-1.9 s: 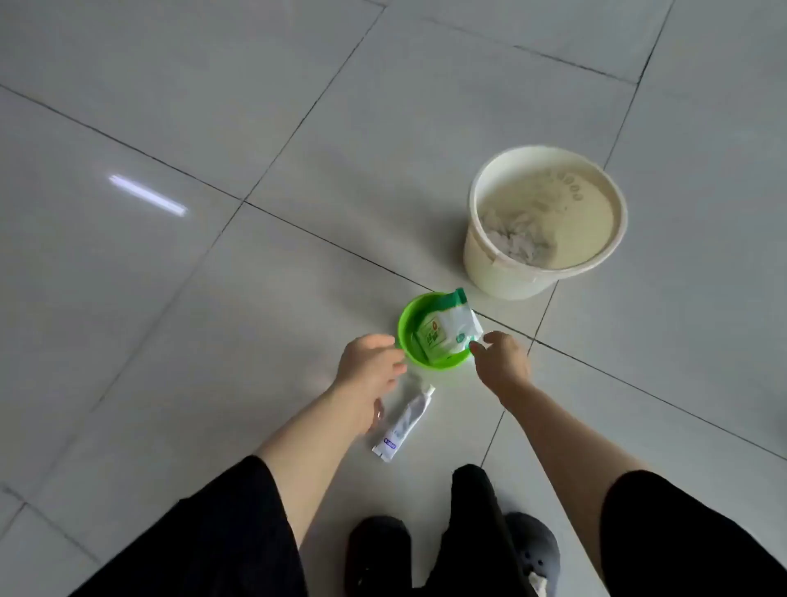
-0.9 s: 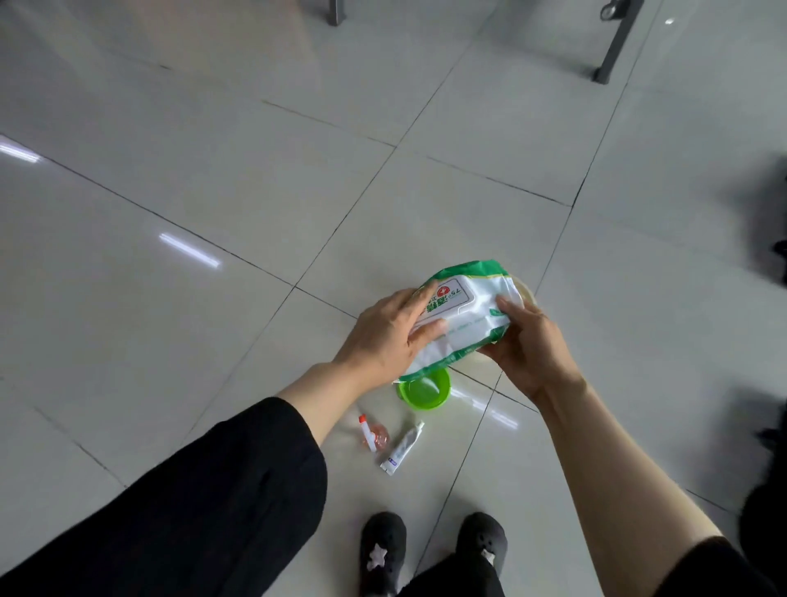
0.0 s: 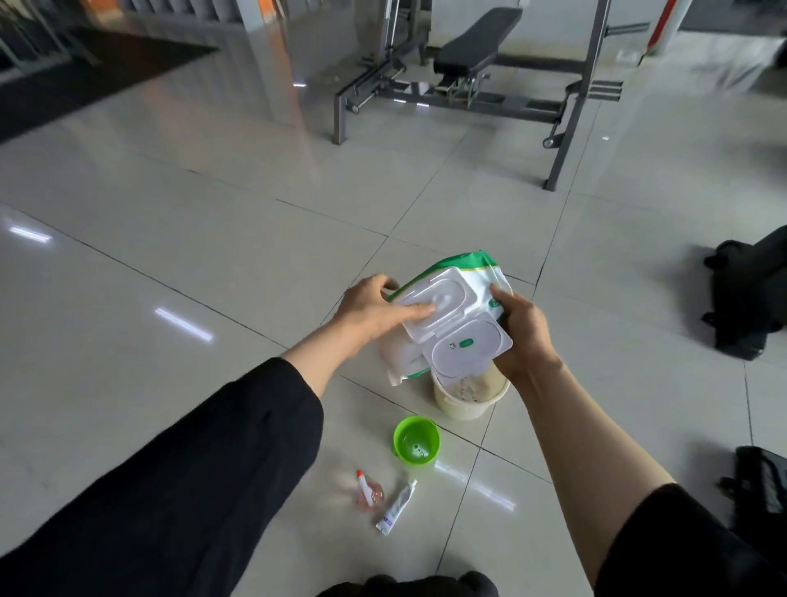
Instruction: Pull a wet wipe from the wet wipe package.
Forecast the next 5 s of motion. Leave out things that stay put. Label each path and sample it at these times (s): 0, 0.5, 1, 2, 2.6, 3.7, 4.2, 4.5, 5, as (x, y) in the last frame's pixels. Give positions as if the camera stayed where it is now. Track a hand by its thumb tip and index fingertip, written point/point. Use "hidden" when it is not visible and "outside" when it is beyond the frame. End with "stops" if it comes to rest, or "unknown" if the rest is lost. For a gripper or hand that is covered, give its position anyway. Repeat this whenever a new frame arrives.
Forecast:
green and white wet wipe package: (443, 313) (389, 335) (368, 332) (358, 323) (346, 300) (394, 250) (374, 264) (418, 266) (450, 322)
white wet wipe: hidden hidden hidden (379, 278) (395, 283) (431, 226) (505, 249) (492, 327) (498, 394)
left hand: (434, 310)/(400, 297) (405, 334)/(388, 321) (384, 290)/(373, 309) (367, 287)/(350, 311) (376, 273)/(339, 292) (399, 212)/(378, 249) (378, 227)/(356, 268) (431, 248)/(405, 272) (444, 283)/(446, 305)
right hand: (485, 294)/(481, 299) (429, 274)/(431, 258) (402, 301)/(404, 313) (397, 261)/(410, 242) (371, 300)/(407, 287) (463, 219)/(461, 255) (579, 161)/(576, 182) (481, 271)/(491, 263) (438, 292)/(464, 312)

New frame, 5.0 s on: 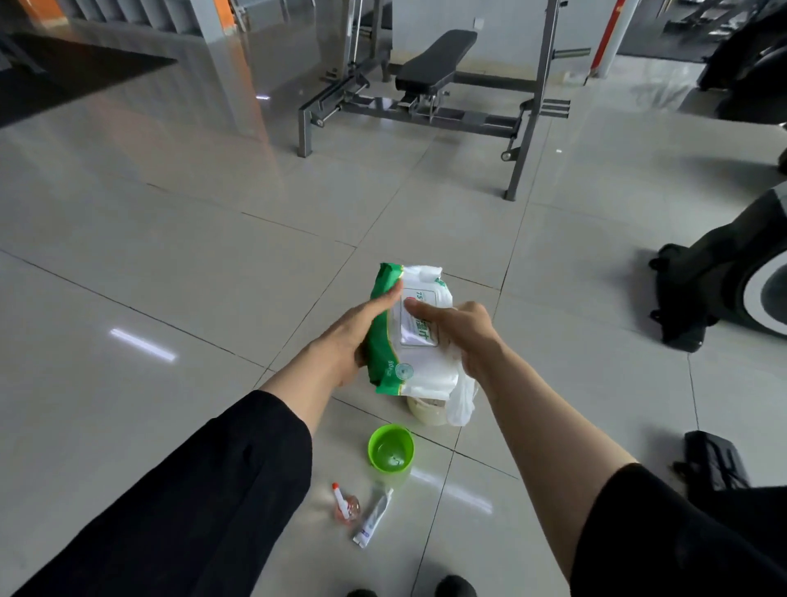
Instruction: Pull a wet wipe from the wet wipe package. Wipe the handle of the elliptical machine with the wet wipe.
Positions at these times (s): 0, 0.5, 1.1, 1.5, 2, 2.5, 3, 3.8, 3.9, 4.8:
green and white wet wipe package: (412, 330) (406, 376) (392, 433) (391, 434) (391, 434) hidden hidden hidden hidden hidden
white wet wipe: (461, 396) (438, 413) (416, 459) (410, 417) (686, 257) outside outside outside outside outside
left hand: (406, 293)/(410, 314) (413, 392)/(395, 378) (391, 447)/(382, 427) (417, 391)/(416, 403) (666, 223)/(678, 206) outside outside outside outside outside
right hand: (401, 302)/(427, 320) (406, 379)/(413, 372) (390, 438)/(407, 425) (417, 390)/(414, 391) (685, 287)/(700, 261) outside outside outside outside outside

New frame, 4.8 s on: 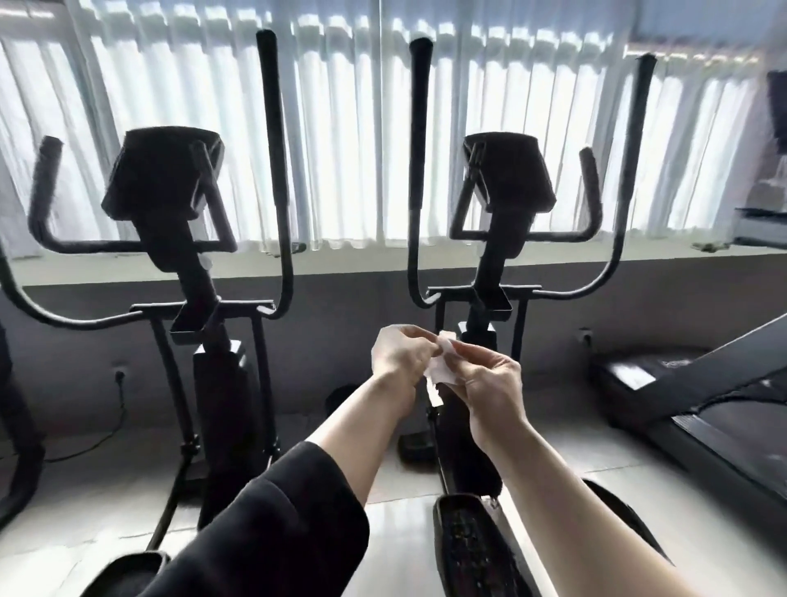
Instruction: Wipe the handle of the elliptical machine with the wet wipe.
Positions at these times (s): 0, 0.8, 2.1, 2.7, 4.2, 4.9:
white wet wipe: (440, 363) (423, 225) (424, 178) (418, 236) (417, 279) (414, 220)
left hand: (440, 351)/(442, 346) (403, 211)/(403, 209) (410, 180)/(419, 187) (408, 241)/(418, 243) (407, 265)/(415, 263) (397, 233)/(412, 236)
right hand: (441, 345)/(435, 345) (425, 224)/(427, 213) (423, 184)/(422, 173) (416, 241)/(416, 236) (417, 282)/(416, 275) (407, 237)/(409, 223)

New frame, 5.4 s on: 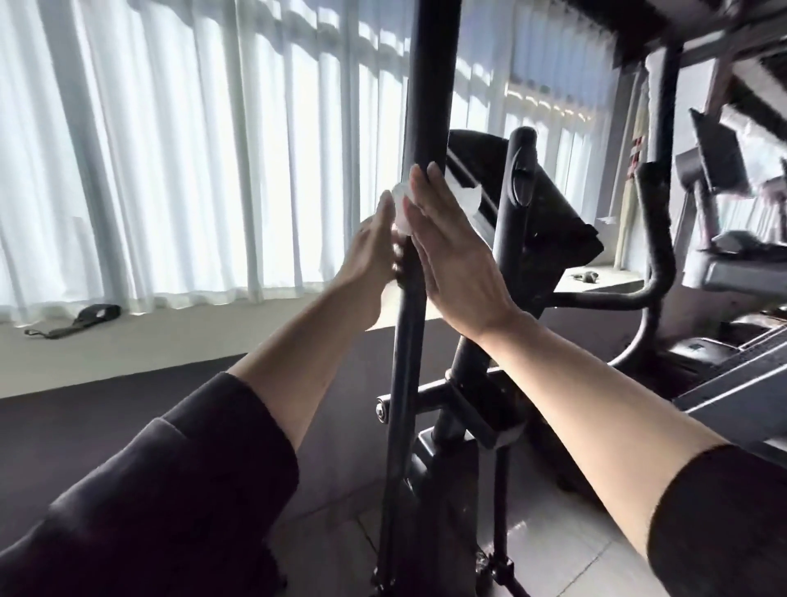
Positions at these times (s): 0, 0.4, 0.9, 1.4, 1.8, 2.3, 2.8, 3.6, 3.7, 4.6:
white wet wipe: (424, 207) (409, 106) outside outside outside (451, 160) (414, 136) (398, 295) (400, 319) (403, 424)
left hand: (387, 190)/(416, 207) (387, 136)/(421, 180) (419, 1)/(435, 30) (413, 4)/(431, 37) (431, 44)/(414, 6) (450, 142)/(424, 105) (406, 149)/(411, 124) (402, 337)/(385, 292) (402, 369)/(388, 318) (414, 401)/(408, 406)
right hand: (423, 235)/(413, 192) (423, 134)/(414, 90) outside (447, 6)/outside (453, 10)/(436, 2) (458, 168)/(458, 151) (434, 206)/(440, 158) (429, 367)/(413, 333) (429, 374)/(421, 341) (399, 457)/(406, 419)

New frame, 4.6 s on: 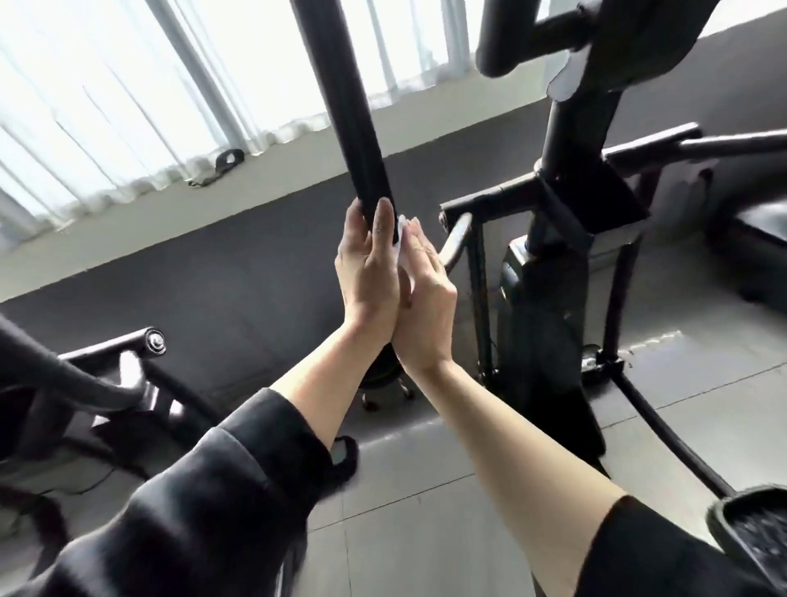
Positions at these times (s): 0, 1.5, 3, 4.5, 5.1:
white wet wipe: (401, 234) (409, 267) (464, 218) (384, 305) (397, 261)
left hand: (386, 202)/(394, 210) (395, 220)/(388, 225) (397, 222)/(385, 222) (372, 308)/(388, 309) (402, 290)/(395, 244)
right hand: (395, 270)/(407, 228) (418, 295)/(404, 258) (463, 273)/(469, 227) (405, 303)/(418, 254) (439, 302)/(414, 258)

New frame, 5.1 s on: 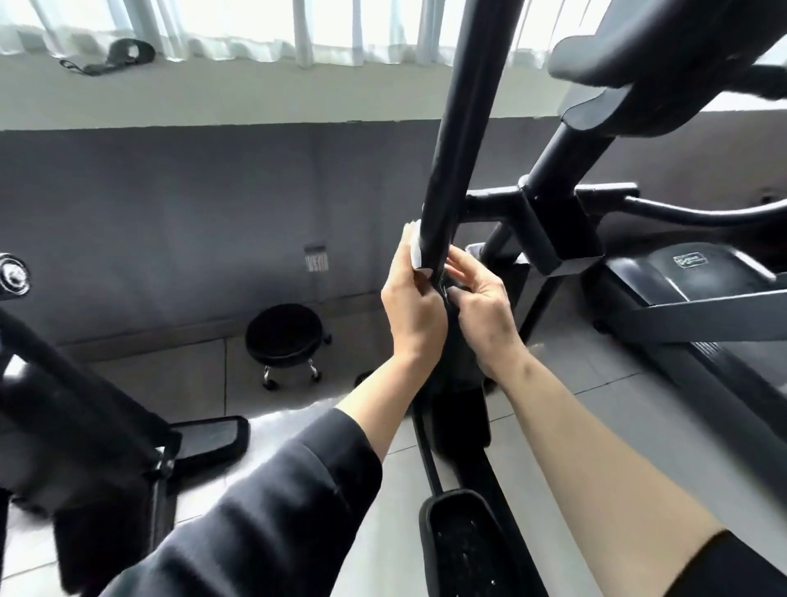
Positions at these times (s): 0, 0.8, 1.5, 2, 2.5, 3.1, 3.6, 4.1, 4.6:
white wet wipe: (418, 246) (443, 249) (445, 244) (500, 267) (469, 200) (507, 189) (500, 185) (498, 237) (471, 229)
left hand: (417, 279)/(419, 226) (464, 293)/(473, 283) (436, 312)/(432, 262) (462, 273)/(460, 253) (449, 243)/(447, 214) (441, 244)/(447, 205) (439, 247)/(442, 215) (440, 244)/(446, 207) (443, 240)/(447, 205)
right hand: (451, 300)/(430, 246) (448, 271)/(441, 250) (460, 249)/(446, 231) (498, 281)/(491, 272) (471, 227)/(464, 206) (509, 211)/(499, 192) (503, 196)/(489, 201) (497, 251)/(498, 230) (474, 227)/(471, 233)

